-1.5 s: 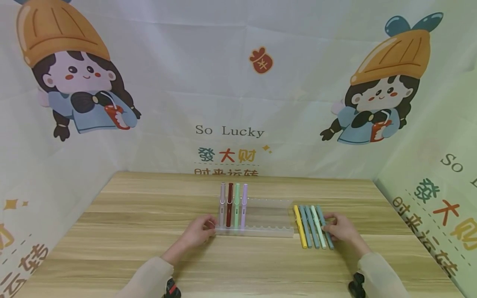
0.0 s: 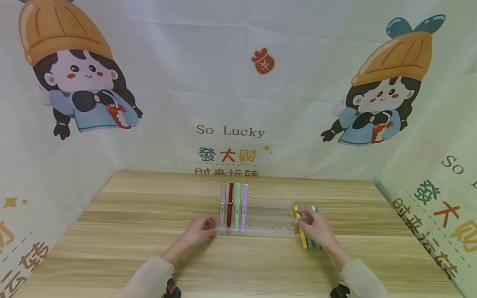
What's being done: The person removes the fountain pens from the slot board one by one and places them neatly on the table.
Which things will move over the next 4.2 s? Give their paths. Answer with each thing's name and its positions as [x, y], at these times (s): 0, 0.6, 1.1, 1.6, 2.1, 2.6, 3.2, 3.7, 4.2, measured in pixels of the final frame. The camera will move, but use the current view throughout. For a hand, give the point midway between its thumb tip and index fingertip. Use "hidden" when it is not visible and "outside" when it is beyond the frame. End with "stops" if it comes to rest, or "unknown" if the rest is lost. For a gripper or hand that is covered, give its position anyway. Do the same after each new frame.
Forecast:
lilac fountain pen: [244, 206] [244, 206] [244, 206] [244, 206] [245, 205] [250, 200] [270, 203] [289, 207] [309, 210]
right hand: [287, 212] [261, 204] [248, 201] [242, 200] [241, 200] [247, 193] [263, 197] [281, 199] [298, 202]

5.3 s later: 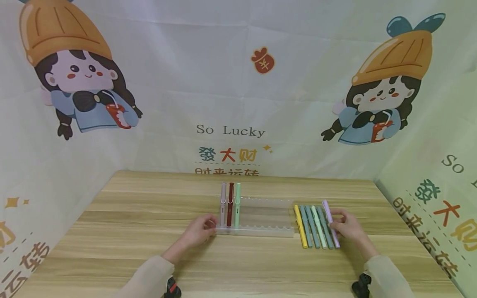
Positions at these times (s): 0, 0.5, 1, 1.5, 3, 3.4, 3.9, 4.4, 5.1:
right hand: [318, 214] [319, 217] [319, 217] [312, 210] [250, 206] [241, 202] [235, 201] [233, 200] [239, 191]

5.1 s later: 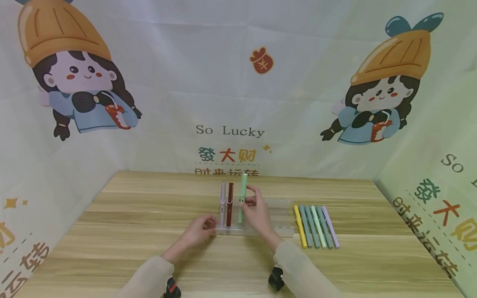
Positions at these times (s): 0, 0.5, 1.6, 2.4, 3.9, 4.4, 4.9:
mint green fountain pen: [242, 198] [253, 203] [284, 206] [314, 210] [339, 226] stops
right hand: [238, 191] [248, 195] [276, 198] [303, 201] [325, 217] stops

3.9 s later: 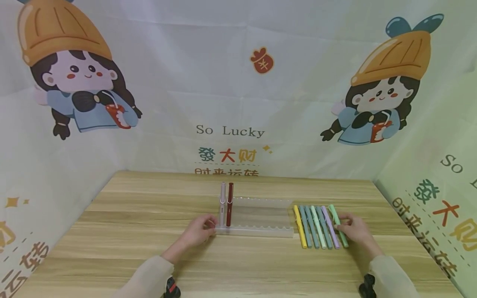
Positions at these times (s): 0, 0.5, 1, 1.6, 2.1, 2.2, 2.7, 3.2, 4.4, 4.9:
right hand: [325, 217] [324, 218] [324, 216] [308, 210] [287, 210] [283, 209] [262, 205] [246, 201] [226, 199] [227, 198]

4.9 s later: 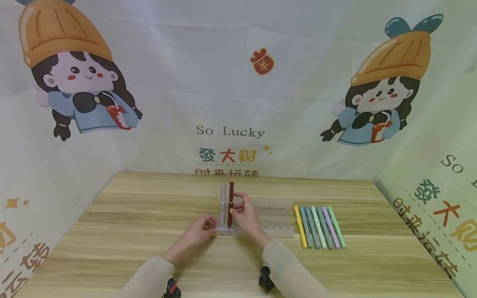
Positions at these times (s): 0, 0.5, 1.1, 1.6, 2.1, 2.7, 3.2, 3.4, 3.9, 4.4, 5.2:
dark red fountain pen: [230, 204] [235, 199] [249, 202] [265, 204] [285, 206] [312, 209] [331, 217] [337, 221] [346, 226] stops
right hand: [228, 198] [232, 192] [244, 195] [258, 196] [277, 197] [301, 200] [318, 206] [324, 209] [331, 216] stops

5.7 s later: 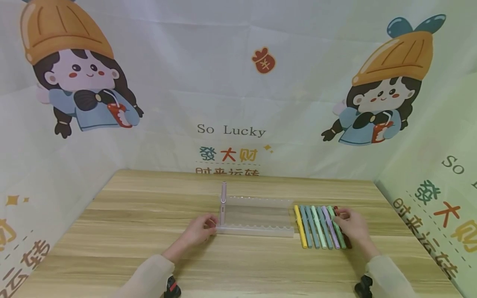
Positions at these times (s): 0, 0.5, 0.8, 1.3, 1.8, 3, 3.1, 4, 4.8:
dusty mauve fountain pen: [223, 204] [223, 204] [223, 204] [223, 204] [223, 204] [223, 204] [223, 204] [225, 202] [244, 199]
right hand: [323, 210] [298, 208] [285, 206] [267, 201] [251, 198] [224, 197] [223, 197] [221, 194] [240, 190]

